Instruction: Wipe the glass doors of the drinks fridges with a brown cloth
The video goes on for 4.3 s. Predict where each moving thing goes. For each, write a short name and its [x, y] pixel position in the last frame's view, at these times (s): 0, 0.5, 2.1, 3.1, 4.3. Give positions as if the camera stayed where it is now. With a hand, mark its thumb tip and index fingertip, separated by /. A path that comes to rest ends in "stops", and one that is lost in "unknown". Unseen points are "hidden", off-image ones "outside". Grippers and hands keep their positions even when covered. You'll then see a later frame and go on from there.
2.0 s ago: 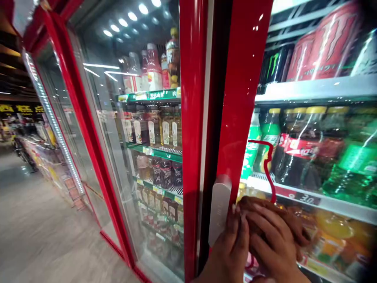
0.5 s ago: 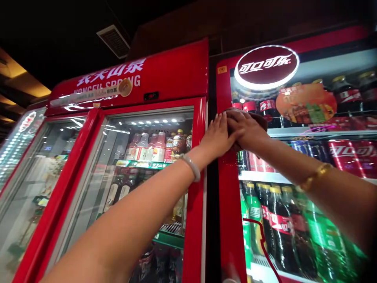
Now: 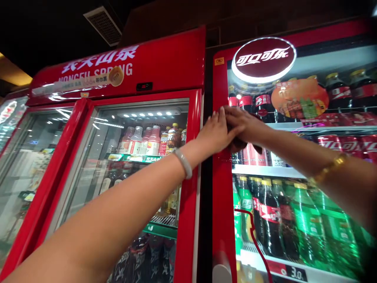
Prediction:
brown cloth: [237, 134] [245, 141] outside outside outside
left hand: [245, 127]/[224, 109] [244, 155]/[225, 130] outside unknown
right hand: [225, 130]/[216, 116] [225, 151]/[218, 134] outside outside outside

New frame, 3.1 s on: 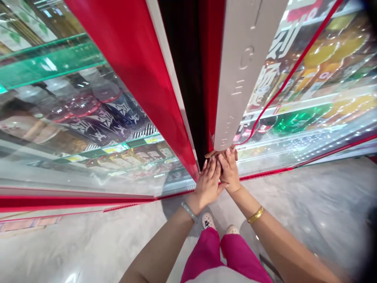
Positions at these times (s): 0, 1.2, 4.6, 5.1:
brown cloth: [220, 156] [238, 139] hidden hidden
left hand: [226, 183]/[219, 162] [215, 134]/[208, 108] unknown
right hand: [218, 166]/[217, 156] [232, 142]/[234, 125] unknown

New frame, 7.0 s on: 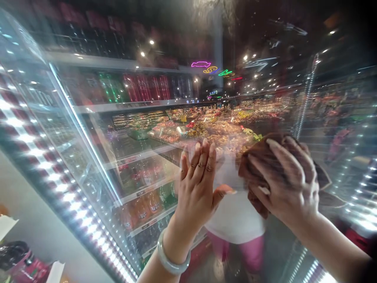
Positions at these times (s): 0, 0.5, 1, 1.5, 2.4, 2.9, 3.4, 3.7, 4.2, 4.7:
brown cloth: [277, 171] [246, 175] [220, 183] [195, 186] [166, 200] [180, 213] [209, 214] [230, 224] [264, 202] [303, 148]
left hand: [233, 193]/[212, 149] [198, 194]/[176, 153] [180, 198]/[163, 164] [161, 202]/[145, 170] [148, 223]/[133, 196] [165, 235]/[148, 207] [196, 248]/[179, 211] [216, 251]/[200, 217] [264, 236]/[239, 190] [302, 179]/[284, 132]
right hand: [246, 175]/[245, 157] [220, 180]/[214, 163] [200, 188]/[191, 174] [178, 197]/[162, 185] [146, 212]/[132, 203] [163, 224]/[152, 215] [193, 230]/[184, 217] [219, 240]/[203, 231] [246, 224]/[243, 203] [280, 164]/[285, 140]

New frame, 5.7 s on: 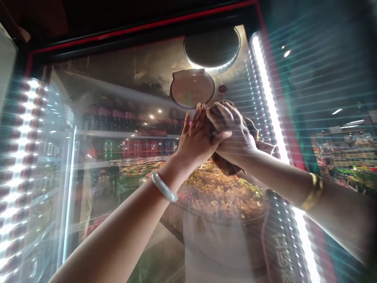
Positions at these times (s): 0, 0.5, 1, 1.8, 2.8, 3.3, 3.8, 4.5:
brown cloth: [233, 138] [216, 144] [191, 142] [175, 134] [144, 148] [124, 149] [115, 147] [196, 162]
left hand: [227, 130]/[213, 108] [196, 137]/[184, 116] [166, 133]/[160, 116] [124, 135]/[126, 123] [100, 148]/[101, 130] [81, 154]/[83, 138] [73, 160]/[74, 142] [158, 183]/[152, 154]
right hand: [213, 133]/[208, 112] [198, 141]/[191, 119] [177, 139]/[170, 119] [152, 133]/[145, 115] [117, 147]/[111, 133] [95, 149]/[90, 136] [84, 149]/[79, 140] [179, 157]/[162, 138]

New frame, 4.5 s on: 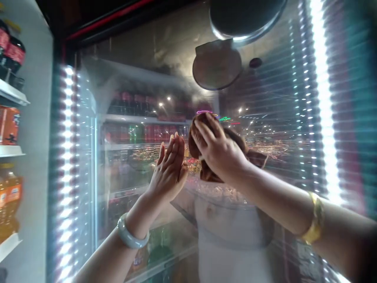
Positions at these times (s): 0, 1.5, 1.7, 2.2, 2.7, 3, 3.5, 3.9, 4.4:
red-framed glass Coca-Cola fridge door: [194, 177] outside hidden hidden hidden hidden hidden hidden hidden

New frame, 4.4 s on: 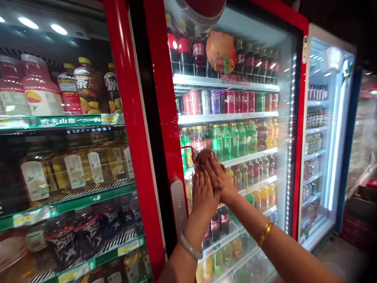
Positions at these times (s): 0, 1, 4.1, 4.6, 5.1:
brown cloth: [205, 161] [211, 142] hidden [262, 155] [263, 155]
left hand: [218, 184]/[204, 167] [233, 162]/[217, 147] [243, 158]/[239, 146] [244, 158]/[239, 146] [253, 160]/[251, 148]
right hand: [206, 177]/[205, 161] [216, 160]/[215, 146] unknown

